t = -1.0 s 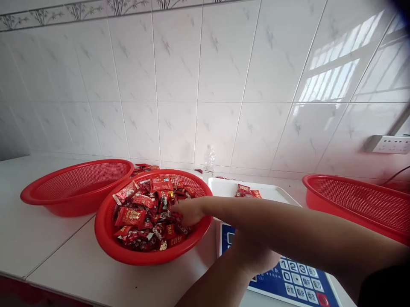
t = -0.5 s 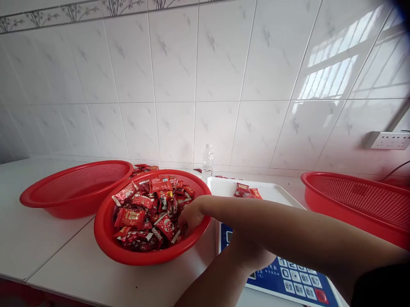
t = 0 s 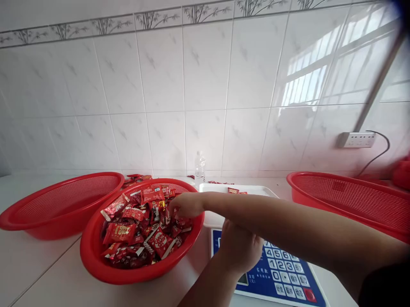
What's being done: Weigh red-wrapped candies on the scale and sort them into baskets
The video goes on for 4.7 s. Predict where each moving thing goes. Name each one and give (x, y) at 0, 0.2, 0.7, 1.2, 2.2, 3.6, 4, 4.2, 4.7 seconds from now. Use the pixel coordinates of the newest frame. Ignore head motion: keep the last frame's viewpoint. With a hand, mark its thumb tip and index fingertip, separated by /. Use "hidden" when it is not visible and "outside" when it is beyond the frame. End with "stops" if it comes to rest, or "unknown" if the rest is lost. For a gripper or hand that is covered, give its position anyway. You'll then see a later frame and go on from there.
small red candy: (177, 216) (206, 182) (262, 202) hidden hidden hidden hidden hidden hidden
left hand: (260, 227)/(266, 208) (257, 221)/(266, 221) (246, 212)/(254, 212) (247, 212)/(254, 211) (249, 213)/(257, 212) (233, 201)/(220, 188) stops
right hand: (181, 217)/(172, 218) (202, 186)/(196, 184) (262, 202)/(251, 193) (263, 208)/(246, 199) (246, 213)/(232, 200) (254, 203)/(245, 193) (250, 212)/(241, 192) (248, 209)/(242, 191) (227, 205)/(220, 193)

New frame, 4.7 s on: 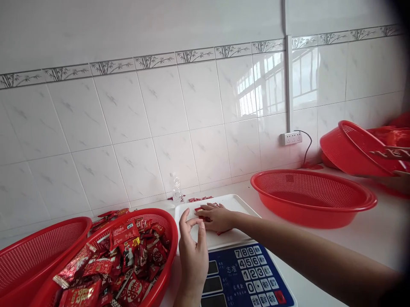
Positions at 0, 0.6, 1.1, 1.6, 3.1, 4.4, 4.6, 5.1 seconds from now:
bright red candy packet: hidden hidden hidden hidden (249, 216) (248, 225) stops
dark red square snack packet: hidden hidden (148, 249) (149, 229) (239, 208) (237, 221) stops
small red and white candy: hidden hidden hidden hidden (222, 205) (220, 206) (221, 205) (241, 196)
left hand: (199, 222)/(188, 209) (224, 242)/(230, 236) unknown
right hand: (198, 226)/(194, 213) (173, 230)/(167, 214) (151, 263)/(144, 253) (154, 225)/(158, 223) (244, 204)/(242, 207) (241, 218)/(234, 213) (241, 216)/(234, 214) (249, 198)/(242, 199)

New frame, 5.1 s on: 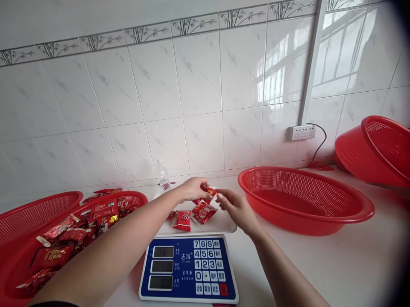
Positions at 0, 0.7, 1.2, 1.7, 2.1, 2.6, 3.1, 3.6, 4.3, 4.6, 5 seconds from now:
dark red square snack packet: (204, 213) (204, 213) (204, 213) (207, 205) (215, 198) (279, 197) hidden hidden hidden hidden hidden
shiny red candy packet: (200, 202) (206, 197) (231, 186) hidden hidden hidden hidden hidden hidden hidden hidden
small red wrapped candy: hidden hidden hidden hidden hidden (198, 196) (203, 191) (221, 197) hidden hidden hidden
small orange-red candy: hidden hidden hidden hidden hidden hidden hidden hidden (221, 211) (233, 188) hidden
left hand: (211, 199)/(210, 193) (210, 193)/(214, 185) (221, 190)/(217, 182) (213, 215)/(214, 196) (225, 207)/(221, 188) (202, 203)/(201, 197) (209, 192)/(207, 194) (226, 183)/(223, 193) (231, 211)/(220, 183) (219, 197)/(211, 181) (189, 222)/(184, 209)
right hand: (216, 194)/(214, 194) (243, 182)/(238, 182) (232, 187)/(233, 185) (220, 194)/(219, 189) (218, 195)/(222, 205) (248, 182)/(246, 181) (223, 190)/(222, 189) (228, 189)/(227, 196) (222, 196)/(222, 203) (238, 183)/(238, 191) (255, 180)/(254, 182)

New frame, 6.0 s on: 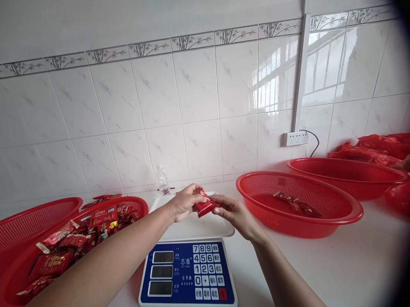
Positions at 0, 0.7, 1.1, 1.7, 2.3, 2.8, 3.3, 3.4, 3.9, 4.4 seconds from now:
bright red candy packet: (204, 206) (198, 217) (192, 215) (191, 218) stops
small red and gold candy: (201, 193) (237, 188) (264, 190) hidden hidden hidden hidden hidden hidden hidden
left hand: (207, 200)/(204, 191) (206, 206)/(198, 204) (197, 216)/(195, 202) (134, 211)/(134, 210) (118, 264)/(123, 248) unknown
right hand: (213, 209)/(205, 198) (239, 185)/(235, 191) (269, 184)/(261, 189) (216, 200)/(213, 197) (212, 202)/(210, 200) stops

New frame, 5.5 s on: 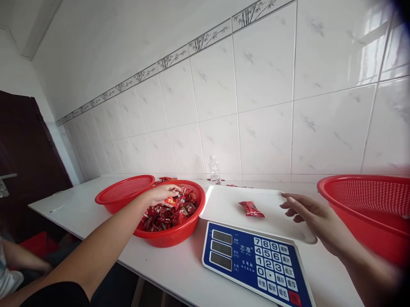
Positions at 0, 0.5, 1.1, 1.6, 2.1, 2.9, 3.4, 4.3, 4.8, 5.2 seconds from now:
long maroon snack packet: hidden hidden (172, 203) (178, 196) (242, 197) (252, 210) (257, 220) stops
small bright orange-red candy: (170, 201) hidden hidden hidden hidden hidden hidden hidden hidden (250, 241)
left hand: (183, 194)/(181, 193) (171, 224)/(176, 214) (179, 205)/(173, 202) (188, 195)/(182, 192) (244, 203)/(250, 201) (252, 213)/(253, 216) (261, 227)/(257, 224) (265, 233)/(264, 229) (262, 228)/(270, 230) (260, 224)/(271, 225)
right hand: (286, 196)/(279, 196) (285, 197)/(279, 197) (284, 198)/(278, 198) (283, 198)/(278, 198) (271, 213)/(266, 197) (276, 218)/(264, 199) (261, 219)/(274, 234) (264, 217)/(266, 226) (259, 220)/(262, 233) (260, 223)/(260, 234)

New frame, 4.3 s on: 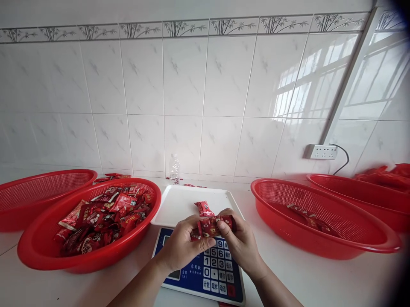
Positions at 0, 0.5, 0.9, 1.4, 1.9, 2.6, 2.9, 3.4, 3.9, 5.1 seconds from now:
small bright orange-red candy: hidden hidden (202, 249) (204, 243) (202, 241) (200, 239) (202, 246) stops
left hand: (216, 237)/(215, 232) (215, 233)/(220, 232) (213, 229)/(221, 228) (212, 227)/(217, 230) (210, 226)/(215, 230) (204, 220)/(213, 220) (211, 226)/(220, 223) (208, 224)/(217, 224) (207, 225)/(213, 223) (207, 224)/(207, 232)
right hand: (217, 220)/(217, 229) (212, 224)/(213, 237) (213, 228)/(211, 237) (213, 225)/(213, 237) (211, 222)/(213, 232) (213, 222)/(217, 237) (212, 224)/(208, 231) (209, 228)/(205, 235) (208, 230)/(207, 240) (208, 231)/(215, 238)

